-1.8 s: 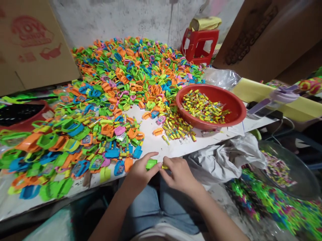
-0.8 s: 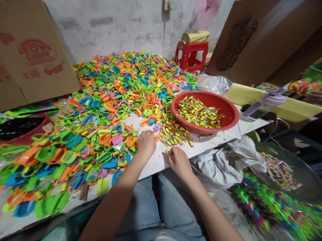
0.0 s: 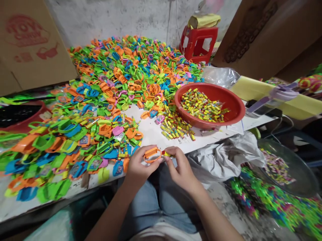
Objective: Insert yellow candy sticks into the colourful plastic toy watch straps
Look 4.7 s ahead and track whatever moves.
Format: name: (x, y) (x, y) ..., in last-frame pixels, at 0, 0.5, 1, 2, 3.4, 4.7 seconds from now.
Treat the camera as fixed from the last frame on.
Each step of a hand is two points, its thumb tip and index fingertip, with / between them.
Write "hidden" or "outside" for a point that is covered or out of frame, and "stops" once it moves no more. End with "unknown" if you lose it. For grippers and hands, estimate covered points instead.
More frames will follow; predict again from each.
orange toy watch: (152, 155) (150, 159) (116, 153) hidden hidden hidden
yellow candy stick: (166, 154) (163, 163) hidden hidden hidden hidden
yellow candy stick: hidden hidden hidden (171, 145) (158, 175) hidden
left hand: (159, 158)/(156, 148) (160, 156)/(156, 156) (123, 151)/(119, 145) unknown
right hand: (166, 157)/(164, 155) (159, 163)/(162, 164) (168, 147)/(169, 139) (175, 149)/(170, 143) (152, 174)/(155, 176) (164, 146)/(165, 144)

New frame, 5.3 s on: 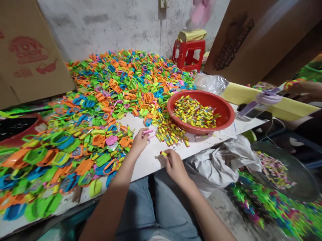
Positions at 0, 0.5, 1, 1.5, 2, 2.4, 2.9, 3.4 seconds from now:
pink toy watch: (147, 133) (148, 167) (146, 172) (146, 173) (145, 180) (136, 180) (143, 172) (140, 174)
yellow candy stick: (164, 154) (156, 163) (158, 166) (159, 168) (157, 177) (153, 177) (155, 170) (153, 174)
left hand: (148, 135)/(149, 131) (155, 166)/(152, 158) (152, 173)/(150, 161) (152, 175)/(149, 164) (152, 178)/(150, 181) (145, 176)/(146, 183) (143, 170)/(144, 175) (141, 171)/(140, 179)
right hand: (166, 156)/(163, 155) (157, 165)/(154, 163) (158, 168)/(155, 165) (158, 170)/(156, 170) (154, 179)/(156, 181) (149, 180)/(152, 175) (147, 172)/(148, 172) (145, 176)/(146, 177)

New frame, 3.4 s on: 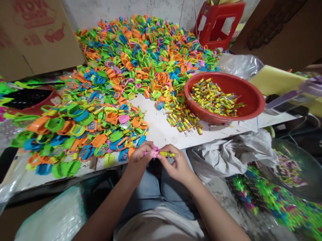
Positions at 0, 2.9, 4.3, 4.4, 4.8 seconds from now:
green toy watch: hidden (163, 107) (108, 167) (112, 165) (124, 161)
yellow candy stick: hidden hidden (128, 167) (130, 164) (143, 157)
left hand: (155, 150)/(153, 158) (167, 106)/(165, 106) (120, 171)/(110, 156) (125, 170)/(116, 158) (133, 164)/(127, 152)
right hand: (158, 155)/(159, 156) (180, 131)/(178, 127) (127, 168)/(130, 162) (131, 166)/(130, 162) (144, 160)/(141, 158)

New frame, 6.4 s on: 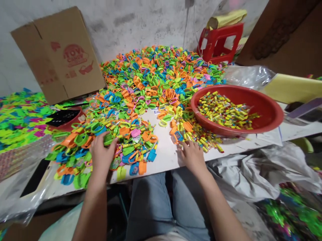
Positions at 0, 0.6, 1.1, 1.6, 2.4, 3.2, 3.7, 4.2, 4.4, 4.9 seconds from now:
blue toy watch: (179, 137) (175, 136) (171, 136) (165, 146) (165, 155) (162, 162) (147, 154) hidden hidden hidden
yellow candy stick: hidden hidden (178, 148) (183, 147) (179, 152) (177, 165) (162, 152) hidden hidden hidden
orange toy watch: hidden hidden (170, 149) (176, 144) (176, 144) (176, 144) (176, 144) (176, 144) (177, 145) (171, 146)
left hand: (116, 138)/(110, 133) (177, 145)/(179, 138) (173, 135)/(171, 131) (169, 141)/(167, 139) (175, 161)/(170, 147) (171, 164)/(171, 158) (154, 153)/(150, 150) (144, 141)/(142, 132) (178, 151)/(178, 140) (176, 153)/(170, 141)
right hand: (180, 149)/(179, 144) (182, 149)/(182, 149) (173, 150)/(174, 145) (179, 147)/(181, 143) (179, 153)/(176, 150) (172, 166)/(175, 166) (168, 159)/(170, 150) (185, 146)/(183, 144) (184, 150)/(183, 146) (177, 151)/(175, 148)

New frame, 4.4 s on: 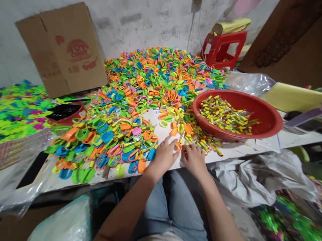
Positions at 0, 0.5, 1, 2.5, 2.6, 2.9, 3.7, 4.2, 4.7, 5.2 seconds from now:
orange toy watch: (178, 145) (172, 146) (166, 149) (156, 148) (135, 135) (119, 129) hidden hidden hidden hidden
yellow candy stick: hidden (180, 151) (184, 153) (170, 154) (146, 134) (129, 128) hidden hidden hidden hidden
orange toy watch: (174, 132) (174, 132) (174, 132) (174, 132) (174, 132) (174, 132) (176, 127) (165, 147) (164, 152) (167, 155)
yellow candy stick: hidden hidden hidden hidden hidden hidden (186, 147) (178, 154) (179, 157) (177, 157)
left hand: (178, 152)/(178, 141) (176, 154)/(171, 141) (167, 147)/(162, 137) (162, 147)/(156, 143) (143, 133)/(137, 131) (126, 128)/(120, 128) (176, 133)/(176, 133) (165, 148)/(161, 140) (167, 156)/(167, 154) (168, 158)/(169, 158)
right hand: (184, 151)/(183, 148) (178, 151)/(176, 148) (180, 153)/(174, 145) (168, 157)/(173, 152) (176, 150)/(180, 142) (181, 148)/(179, 142) (183, 148)/(180, 145) (177, 154)/(172, 149) (178, 158)/(177, 153) (174, 160)/(175, 159)

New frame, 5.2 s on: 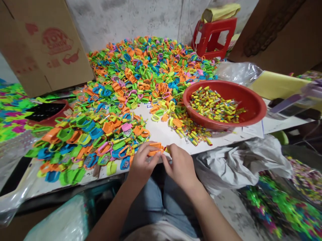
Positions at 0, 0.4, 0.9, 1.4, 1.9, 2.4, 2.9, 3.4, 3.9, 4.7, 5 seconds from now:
orange toy watch: (155, 149) (150, 153) (150, 152) (152, 155) (151, 157) (145, 157) (113, 137) hidden hidden hidden hidden
yellow candy stick: (167, 150) (161, 157) (166, 151) (164, 155) (163, 155) (159, 154) (122, 139) hidden hidden hidden hidden
yellow toy watch: hidden hidden hidden hidden hidden hidden hidden hidden (167, 123) (148, 152) (150, 154)
yellow candy stick: hidden hidden hidden hidden hidden hidden hidden (175, 138) (176, 138) (164, 152) (161, 153)
left hand: (158, 152)/(159, 152) (156, 155)/(155, 158) (153, 152)/(155, 157) (152, 155)/(153, 167) (150, 156)/(150, 170) (148, 157)/(146, 164) (119, 138)/(116, 136) (158, 118)/(160, 116) (163, 121)/(167, 119) (155, 156)/(147, 142) (154, 157)/(149, 144)
right hand: (164, 153)/(165, 152) (159, 158)/(160, 158) (162, 151)/(162, 149) (160, 155)/(159, 154) (156, 157)/(158, 154) (154, 157)/(153, 154) (177, 142)/(177, 136) (177, 140)/(176, 139) (176, 140)/(173, 137) (164, 153)/(161, 152) (159, 158)/(160, 157)

